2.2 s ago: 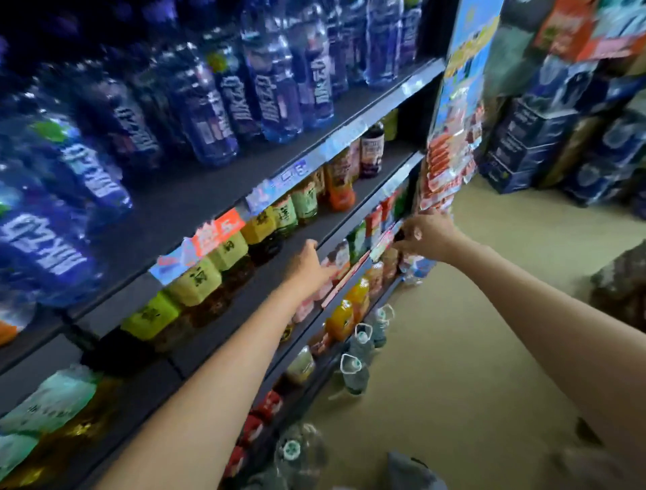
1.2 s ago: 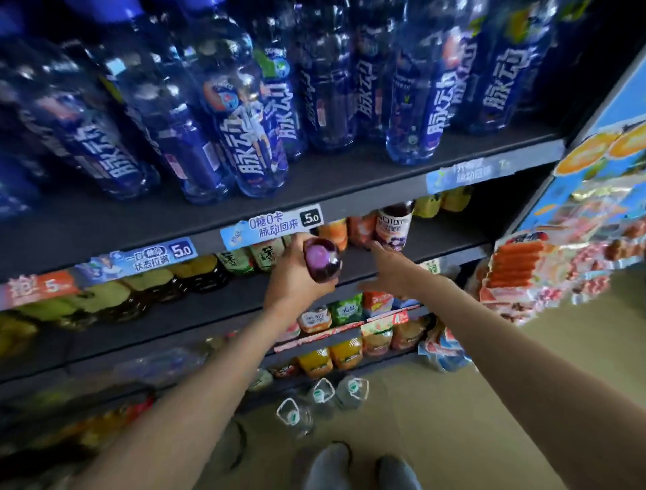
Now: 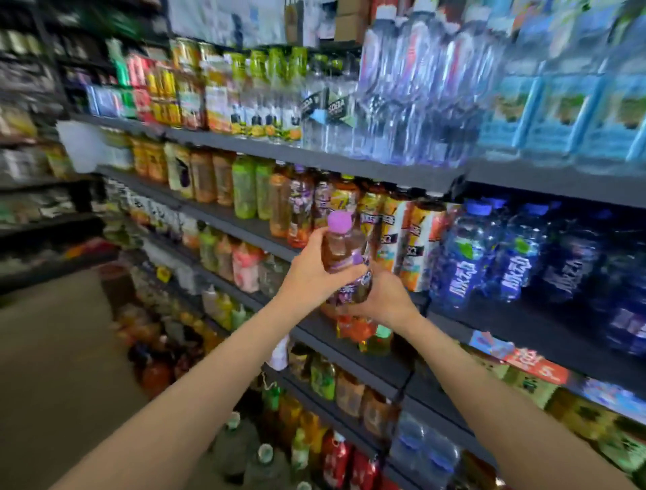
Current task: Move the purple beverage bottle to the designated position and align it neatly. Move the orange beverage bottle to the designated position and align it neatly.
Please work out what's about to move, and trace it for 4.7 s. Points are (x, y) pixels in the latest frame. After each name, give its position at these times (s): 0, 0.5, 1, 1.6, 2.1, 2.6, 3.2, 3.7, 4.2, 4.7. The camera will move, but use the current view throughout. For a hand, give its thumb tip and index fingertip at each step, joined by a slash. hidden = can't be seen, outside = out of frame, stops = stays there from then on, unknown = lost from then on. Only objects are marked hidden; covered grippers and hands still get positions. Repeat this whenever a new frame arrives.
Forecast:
purple-capped iced tea bottle: (348, 275) (309, 209) (312, 212) (316, 208) (314, 217) stops
orange juice bottle with white cap: outside outside outside outside outside outside outside outside outside (467, 361)
left hand: (366, 265)/(341, 228) (268, 220)/(262, 210) (301, 224)/(291, 213) (296, 225)/(285, 214) (298, 231)/(300, 218) (555, 442)/(556, 411) outside unknown
right hand: (331, 310)/(349, 268) (292, 225)/(318, 226) (297, 222)/(324, 222) (301, 223)/(328, 219) (318, 236)/(328, 243) outside outside outside outside (485, 398)/(476, 368)

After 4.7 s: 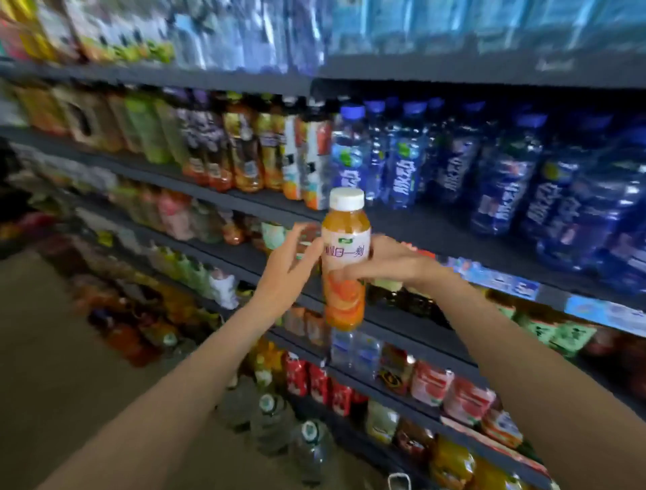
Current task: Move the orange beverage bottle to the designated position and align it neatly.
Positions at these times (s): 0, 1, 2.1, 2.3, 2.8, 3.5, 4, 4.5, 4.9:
orange juice bottle with white cap: (345, 260) outside (399, 348) (489, 404) (627, 387) (632, 353) stops
dark grape juice bottle with white cap: outside outside outside outside outside outside outside (594, 387) (381, 243)
left hand: (325, 242)/(324, 229) (4, 51)/outside (383, 396)/(410, 352) (459, 444)/(485, 408) (612, 420)/(587, 386) (611, 377)/(577, 353) (615, 413)/(600, 380) (593, 460)/(564, 384) (411, 287)/(399, 259)
right hand: (335, 281)/(327, 258) (36, 45)/(44, 42) (360, 351)/(398, 338) (444, 401)/(486, 391) outside outside outside (594, 419)/(588, 371) (370, 257)/(391, 239)

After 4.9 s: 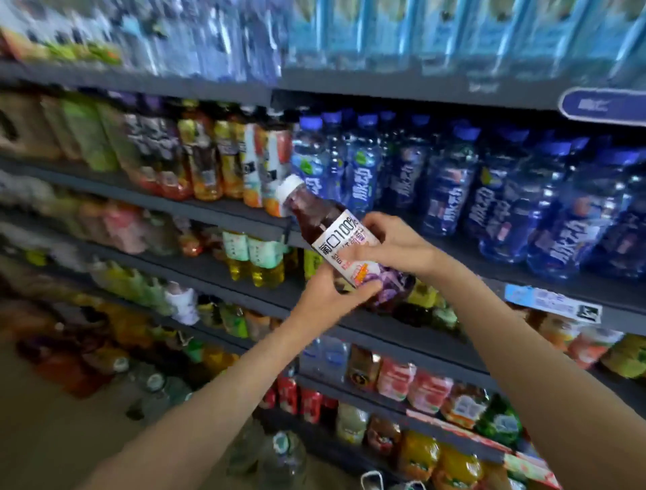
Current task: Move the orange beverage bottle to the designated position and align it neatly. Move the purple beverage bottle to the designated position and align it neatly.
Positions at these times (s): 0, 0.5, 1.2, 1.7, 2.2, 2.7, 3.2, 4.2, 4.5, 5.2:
dark grape juice bottle with white cap: (345, 245) (82, 129) outside outside outside outside outside hidden hidden hidden
left hand: (375, 285)/(362, 260) (115, 153)/(97, 138) outside outside outside outside outside (14, 210)/(23, 197) (24, 212)/(32, 202) (87, 231)/(98, 217)
right hand: (336, 259)/(355, 241) (90, 60)/(109, 101) outside outside outside outside outside (32, 213)/(58, 202) (38, 211)/(53, 201) (117, 240)/(133, 243)

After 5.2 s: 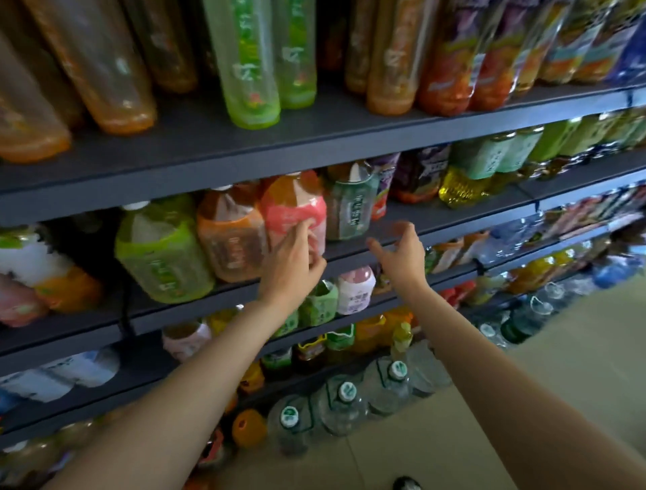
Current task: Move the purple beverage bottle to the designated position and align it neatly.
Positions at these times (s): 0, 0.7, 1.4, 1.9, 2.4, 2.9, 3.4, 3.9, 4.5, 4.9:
purple-capped iced tea bottle: (456, 51) (456, 51) (456, 51) (456, 51) outside outside stops
purple-capped iced tea bottle: (381, 187) (389, 190) (501, 42) (525, 18) (586, 14) (573, 13) outside (519, 5) (544, 1) (545, 6)
brown tea bottle with white cap: (399, 51) (399, 51) (399, 51) (399, 51) (399, 51) (399, 51) (406, 10) outside outside outside
left hand: (318, 252)/(313, 220) (377, 227)/(363, 209) (550, 89)/(485, 25) (560, 53)/outside (476, 51)/(438, 45) (483, 33)/(455, 11) (425, 28)/(369, 22) (371, 28)/(309, 23) (429, 29)/outside (420, 29)/(387, 26)
right hand: (367, 237)/(388, 227) (374, 207)/(388, 193) (454, 140)/(468, 87) (477, 93)/(490, 35) (550, 52)/(571, 28) (539, 50)/(564, 26) (504, 39)/(532, 11) (479, 46)/(506, 18) (500, 45)/(525, 22) (501, 47)/(527, 26)

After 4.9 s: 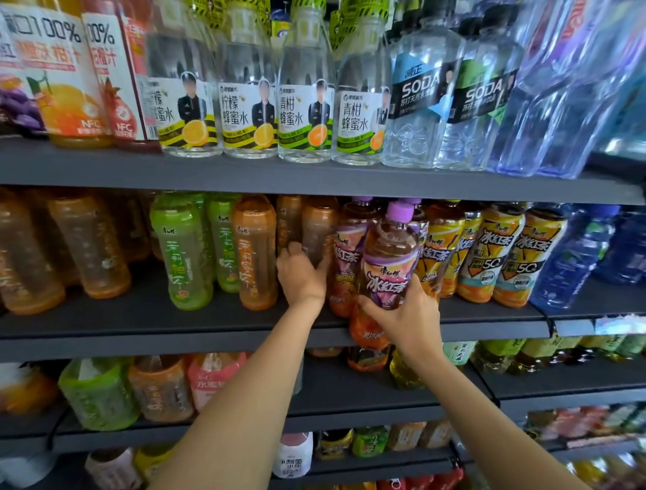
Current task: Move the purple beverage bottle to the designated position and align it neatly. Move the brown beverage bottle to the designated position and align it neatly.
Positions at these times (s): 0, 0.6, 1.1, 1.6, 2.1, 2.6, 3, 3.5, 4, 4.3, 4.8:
purple-capped iced tea bottle: (418, 227) (418, 227) (418, 227) (400, 251) stops
purple-capped iced tea bottle: (350, 255) (350, 255) (350, 255) (350, 255) (350, 255) (338, 238) (329, 241) (364, 267) (450, 270) (497, 271) (479, 263)
purple-capped iced tea bottle: (386, 275) (355, 274) (351, 255) (348, 254) (350, 256) (305, 279) (255, 274) (275, 276) (324, 276) (360, 276) (363, 274)
brown tea bottle with white cap: (320, 237) (289, 255) (287, 256) (298, 249) stops
left hand: (322, 257)/(301, 249) (296, 272)/(269, 260) (297, 271)/(267, 256) (306, 316)/(296, 287) (360, 295)/(323, 264) (330, 314)/(297, 284) (280, 305)/(248, 274) (301, 307)/(270, 279) (355, 309)/(317, 280) (386, 311)/(348, 280) (389, 303)/(354, 277)
right hand: (357, 294)/(391, 276) (330, 290)/(366, 276) (325, 271)/(363, 263) (370, 304)/(375, 293) (395, 310)/(399, 296) (335, 248)/(349, 220) (312, 233)/(350, 211) (341, 264)/(396, 231) (423, 270)/(481, 238) (469, 275)/(522, 239) (462, 280)/(493, 257)

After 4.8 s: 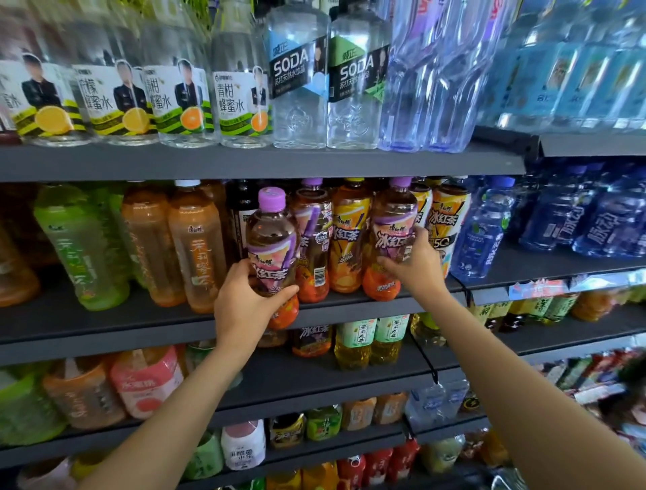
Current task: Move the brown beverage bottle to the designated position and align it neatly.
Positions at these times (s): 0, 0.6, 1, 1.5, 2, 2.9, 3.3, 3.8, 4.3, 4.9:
purple-capped iced tea bottle: (273, 258) (273, 259) (162, 269) (123, 278) (152, 265) (156, 258) (160, 258) (196, 256) (248, 227) (247, 229)
brown tea bottle with white cap: (198, 247) (198, 247) (198, 247) (179, 251) (176, 232) stops
dark grape juice bottle with white cap: (242, 217) (242, 217) (242, 217) (242, 217) (239, 222) (230, 218) (244, 233) (271, 263) (308, 278) (352, 278)
left hand: (297, 284)/(264, 261) (298, 285)/(264, 264) (201, 296)/(161, 271) (159, 300)/(119, 283) (182, 289)/(146, 270) (185, 283)/(149, 265) (188, 283)/(153, 267) (228, 277)/(196, 267) (265, 244)/(235, 237) (324, 264)/(291, 241)
right hand: (376, 258)/(406, 233) (388, 265)/(413, 255) (238, 258)/(256, 241) (188, 294)/(213, 275) (232, 224)/(249, 196) (231, 215)/(246, 189) (222, 235)/(264, 204) (238, 261)/(296, 223) (282, 273)/(324, 227) (326, 274)/(362, 232)

